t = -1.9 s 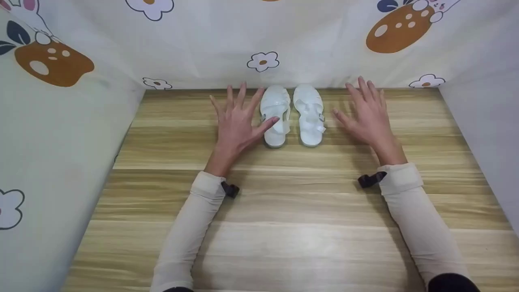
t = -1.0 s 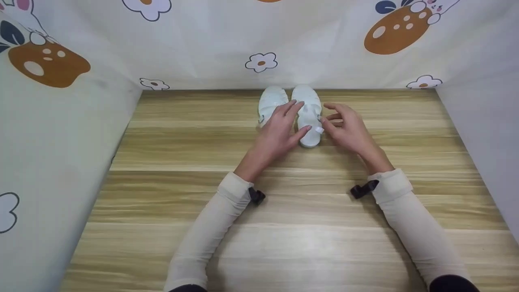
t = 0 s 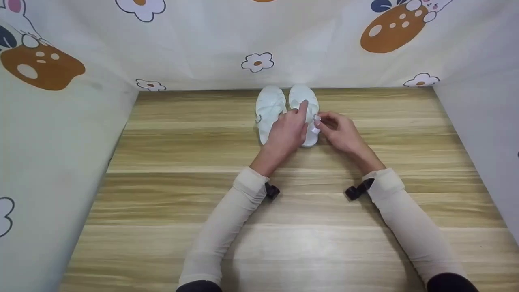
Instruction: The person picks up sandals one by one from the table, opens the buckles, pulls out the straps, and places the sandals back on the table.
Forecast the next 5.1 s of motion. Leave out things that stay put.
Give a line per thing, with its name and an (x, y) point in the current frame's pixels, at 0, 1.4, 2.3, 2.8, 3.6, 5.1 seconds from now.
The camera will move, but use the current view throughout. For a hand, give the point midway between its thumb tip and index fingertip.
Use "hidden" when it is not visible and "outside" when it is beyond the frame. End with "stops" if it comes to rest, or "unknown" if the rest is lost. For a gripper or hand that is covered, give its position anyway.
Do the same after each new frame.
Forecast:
white buckled sandal: (307, 116) (308, 121) (307, 150) (307, 155) (308, 158) (309, 160)
left hand: (302, 116) (303, 123) (302, 152) (303, 156) (316, 170) (318, 171)
right hand: (312, 122) (317, 134) (320, 164) (319, 168) (321, 170) (323, 172)

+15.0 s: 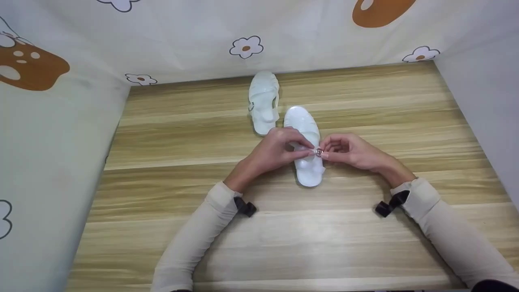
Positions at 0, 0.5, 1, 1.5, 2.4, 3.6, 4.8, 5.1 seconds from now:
white buckled sandal: (305, 146) (305, 146) (305, 147) (305, 146) (305, 141) (305, 106) (301, 100) (301, 99)
left hand: (309, 153) (306, 150) (303, 138) (292, 147) (294, 143) (305, 107) (302, 99) (311, 100)
right hand: (318, 158) (319, 158) (315, 152) (316, 152) (314, 142) (309, 105) (306, 96) (308, 94)

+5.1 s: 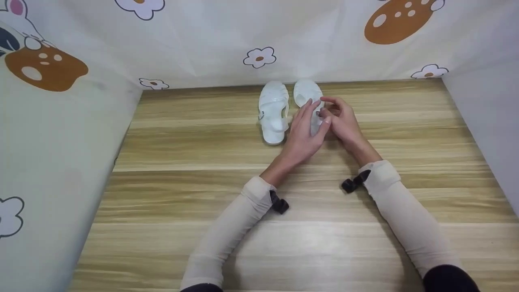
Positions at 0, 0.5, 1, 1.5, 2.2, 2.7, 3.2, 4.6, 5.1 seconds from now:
white buckled sandal: (273, 113) (273, 113) (273, 113) (273, 113) (274, 113) (275, 115) (277, 121) (288, 139) (286, 139)
left hand: (321, 111) (295, 93) (270, 98) (259, 110) (257, 113) (259, 118) (263, 127) (275, 146) (275, 146)
right hand: (318, 106) (307, 99) (284, 119) (277, 118) (277, 121) (278, 126) (284, 135) (298, 154) (295, 137)

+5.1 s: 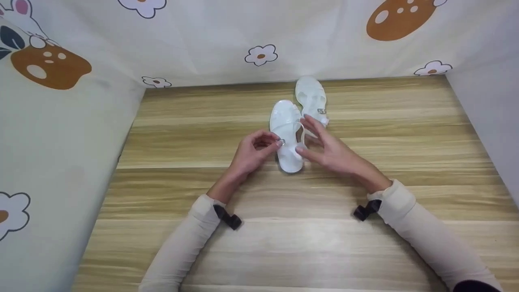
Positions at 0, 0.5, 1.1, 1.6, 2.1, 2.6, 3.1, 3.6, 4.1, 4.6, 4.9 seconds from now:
right hand: (297, 134) (278, 148) (280, 146) (278, 145) (280, 145) (279, 145) (280, 145) stops

